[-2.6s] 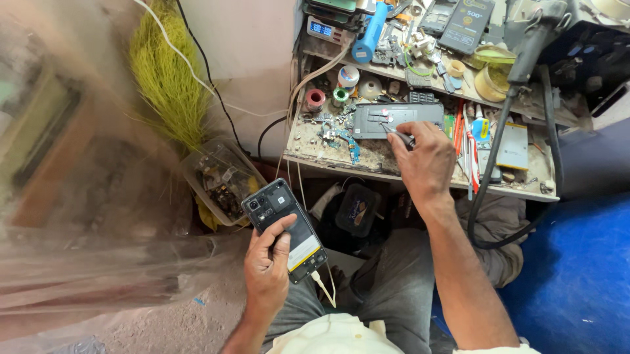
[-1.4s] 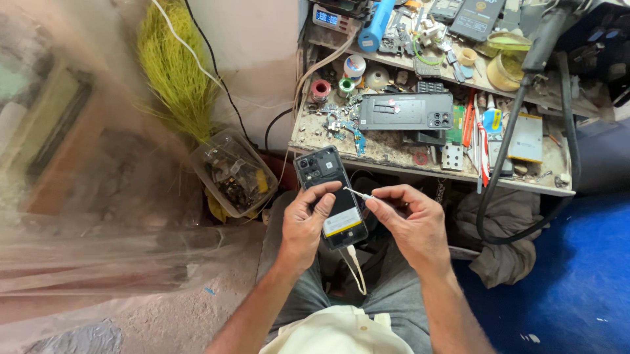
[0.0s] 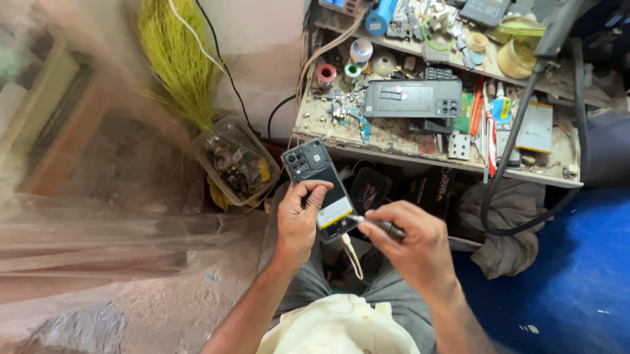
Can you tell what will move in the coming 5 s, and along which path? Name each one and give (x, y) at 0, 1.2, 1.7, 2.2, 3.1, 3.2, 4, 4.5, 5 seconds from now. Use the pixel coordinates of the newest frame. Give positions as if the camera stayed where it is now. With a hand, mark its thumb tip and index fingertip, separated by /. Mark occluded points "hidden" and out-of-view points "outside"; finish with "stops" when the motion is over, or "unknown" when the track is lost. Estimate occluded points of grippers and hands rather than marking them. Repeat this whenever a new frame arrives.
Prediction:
black smartphone without back cover: (321, 191) (315, 191) (314, 191) (314, 191) (316, 190) (314, 191) (310, 198) (310, 199) (233, 206)
small precision screwdriver: (380, 225) (344, 238) (340, 240) (340, 240) (340, 240) (340, 245) (331, 247) (331, 247) hidden
left hand: (324, 189)/(330, 188) (325, 193)/(327, 192) (318, 189)/(325, 190) (318, 190)/(326, 191) (325, 195)/(328, 193) (324, 196)/(326, 195) (320, 205)/(323, 202) (319, 205)/(322, 203) (245, 212)/(249, 207)
right hand: (364, 227)/(372, 216) (340, 249)/(344, 238) (339, 253)/(338, 244) (339, 255)/(339, 244) (335, 256)/(341, 236) (333, 257)/(341, 242) (328, 257)/(333, 239) (324, 255)/(330, 238) (276, 266)/(277, 259)

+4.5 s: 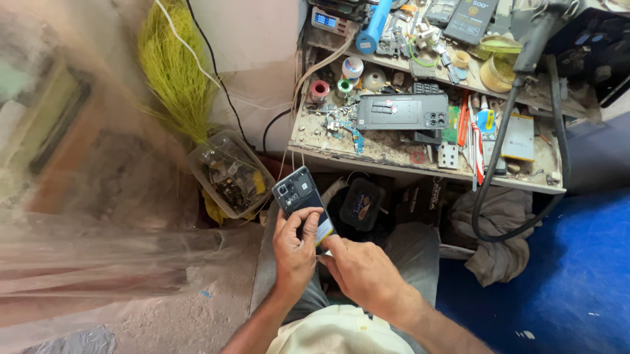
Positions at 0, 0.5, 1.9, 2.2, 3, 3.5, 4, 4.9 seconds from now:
black smartphone without back cover: (306, 208) (232, 217) (308, 226) (309, 227) (299, 221) (298, 221) (300, 222) (305, 217)
small precision screwdriver: (328, 256) hidden (340, 235) (338, 233) (371, 257) (362, 257) (339, 247) (352, 250)
white charging cable: hidden hidden (345, 289) (346, 290) (339, 282) (338, 280) (331, 277) (334, 273)
left hand: (316, 215)/(319, 212) (243, 222)/(247, 217) (297, 224)/(310, 221) (298, 226)/(311, 222) (301, 231)/(305, 210) (301, 233)/(309, 213) (303, 237)/(313, 216) (307, 231)/(318, 210)
right hand: (321, 264)/(327, 247) (274, 275)/(275, 268) (336, 241)/(339, 229) (332, 239)/(335, 227) (364, 259)/(367, 247) (351, 260)/(354, 247) (339, 254)/(345, 243) (344, 252)/(348, 235)

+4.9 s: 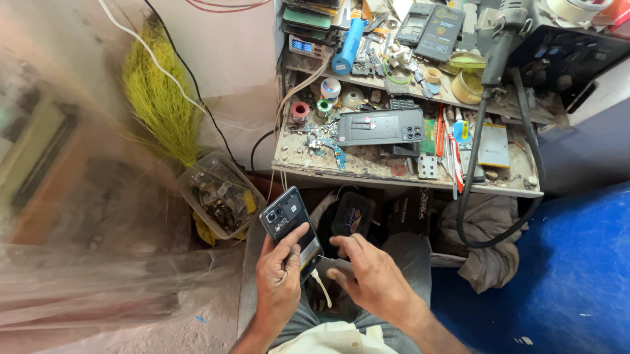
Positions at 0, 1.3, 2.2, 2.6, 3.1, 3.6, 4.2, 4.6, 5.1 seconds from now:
black smartphone without back cover: (292, 233) (295, 234) (333, 233) (332, 235) (312, 235) (317, 238) (326, 244) (328, 239) (355, 228)
small precision screwdriver: (341, 264) (341, 265) hidden hidden (378, 244) (369, 246) (366, 231) (367, 229) (380, 217)
white charging cable: (323, 288) (325, 290) (370, 306) (371, 306) (369, 298) (368, 298) (371, 301) (371, 298) (362, 302)
left hand: (295, 247)/(305, 226) (298, 250)/(308, 229) (345, 263)/(292, 206) (346, 256)/(292, 210) (314, 237)/(298, 216) (321, 243)/(303, 220) (331, 247)/(313, 225) (335, 244)/(320, 223) (352, 247)/(343, 215)
right hand: (334, 266)/(336, 249) (330, 268)/(333, 243) (346, 253)/(330, 249) (344, 268)/(339, 268) (355, 248)/(350, 242) (343, 248)/(343, 235) (336, 228)/(341, 218) (338, 233)/(344, 206) (372, 217)/(366, 217)

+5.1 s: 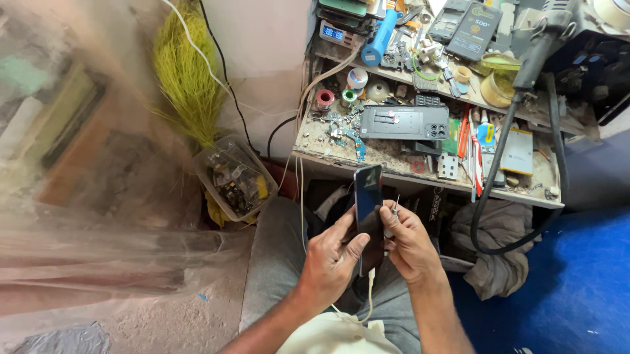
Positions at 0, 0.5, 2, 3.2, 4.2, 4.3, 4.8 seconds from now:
black smartphone without back cover: (369, 219) (370, 217) (288, 219) (319, 226) (324, 233) (324, 230) (324, 226)
small precision screwdriver: (394, 211) (394, 211) (402, 115) (374, 226) (376, 222) stops
white charging cable: (370, 292) (371, 289) (310, 291) (338, 294) (325, 306) (327, 304) (329, 299)
black SIM tray: (384, 119) (384, 119) (384, 119) (343, 204) (336, 219) stops
left hand: (366, 237)/(359, 205) (367, 235)/(355, 199) (274, 210)/(300, 186) (328, 224)/(328, 216) (326, 220)/(334, 225) (325, 217)/(333, 224) (327, 214)/(334, 224)
right hand: (386, 210)/(379, 210) (385, 207)/(378, 208) (388, 120)/(400, 108) (350, 213)/(356, 205) (353, 217)/(348, 220) stops

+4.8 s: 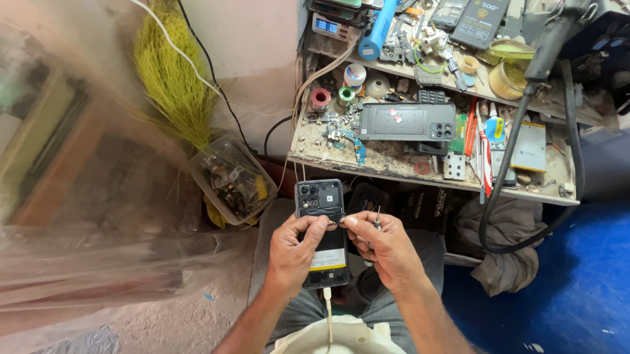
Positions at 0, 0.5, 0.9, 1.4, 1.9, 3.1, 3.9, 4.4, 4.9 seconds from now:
black smartphone without back cover: (322, 233) (320, 229) (316, 225) (314, 223) (318, 228) (310, 227) (310, 226) (313, 230) (311, 232)
small precision screwdriver: (377, 225) (419, 123) (410, 119) (390, 204) (372, 224) (401, 108) (372, 220) (367, 225) (363, 227)
white charging cable: (329, 311) (328, 305) (328, 299) (333, 294) (332, 301) (324, 300) (326, 299) (325, 303) (323, 305)
black SIM tray: (335, 224) (335, 217) (332, 212) (332, 210) hidden hidden hidden hidden hidden
red and white SIM card: (398, 119) (398, 119) (378, 154) (352, 199) (334, 219) (321, 221) (324, 221) (327, 226) (325, 228)
red and white SIM card: (394, 112) (394, 112) (394, 112) (394, 112) (394, 112) hidden (336, 217) (331, 223) (329, 224)
left hand: (324, 220)/(332, 229) (323, 216)/(329, 224) (320, 212)/(326, 221) (322, 212)/(324, 216) (328, 224)/(329, 223) (318, 223)/(320, 226) (323, 223)/(321, 224) (325, 228)/(324, 227) (323, 231)/(324, 229)
right hand: (352, 219)/(347, 225) (403, 118)/(409, 112) (396, 123)/(405, 119) (358, 207)/(358, 193) (342, 222)/(339, 215) (388, 110)/(401, 108) (343, 221)/(338, 214) (339, 225)/(333, 218) (337, 226)/(332, 224)

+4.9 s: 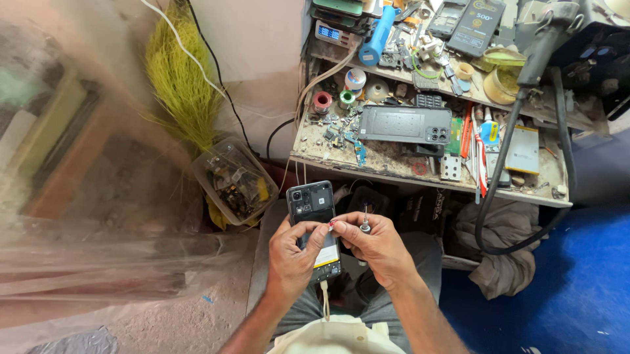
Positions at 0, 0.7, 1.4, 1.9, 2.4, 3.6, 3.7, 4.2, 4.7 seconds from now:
black smartphone without back cover: (315, 231) (314, 233) (315, 234) (318, 236) (319, 220) (369, 234) (371, 235) (373, 237) (365, 236)
small precision screwdriver: (365, 227) (364, 225) (362, 230) (354, 229) (335, 235) hidden hidden hidden hidden
white charging cable: (326, 303) (317, 304) (320, 307) (329, 315) (337, 301) (380, 310) (379, 310) (392, 310) (386, 307)
red and white SIM card: (329, 227) hidden hidden (321, 234) (327, 239) (339, 211) (339, 210) (346, 209) (332, 208)
red and white SIM card: (333, 223) (330, 226) (328, 228) (322, 231) (327, 236) (337, 209) (337, 207) (344, 206) hidden
left hand: (327, 230)/(327, 229) (328, 232)/(326, 230) (324, 229)/(326, 231) (314, 234)/(319, 235) (317, 240)/(322, 241) (332, 206)/(339, 204) (331, 205)/(338, 205) (338, 206)/(344, 211) (328, 205)/(332, 208)
right hand: (340, 226)/(335, 224) (337, 225)/(335, 227) (335, 229)/(328, 222) (343, 226)/(336, 230) (313, 261)/(338, 220) (379, 226)/(355, 235) (380, 225)/(361, 236) (381, 227)/(363, 229) (368, 229)/(357, 225)

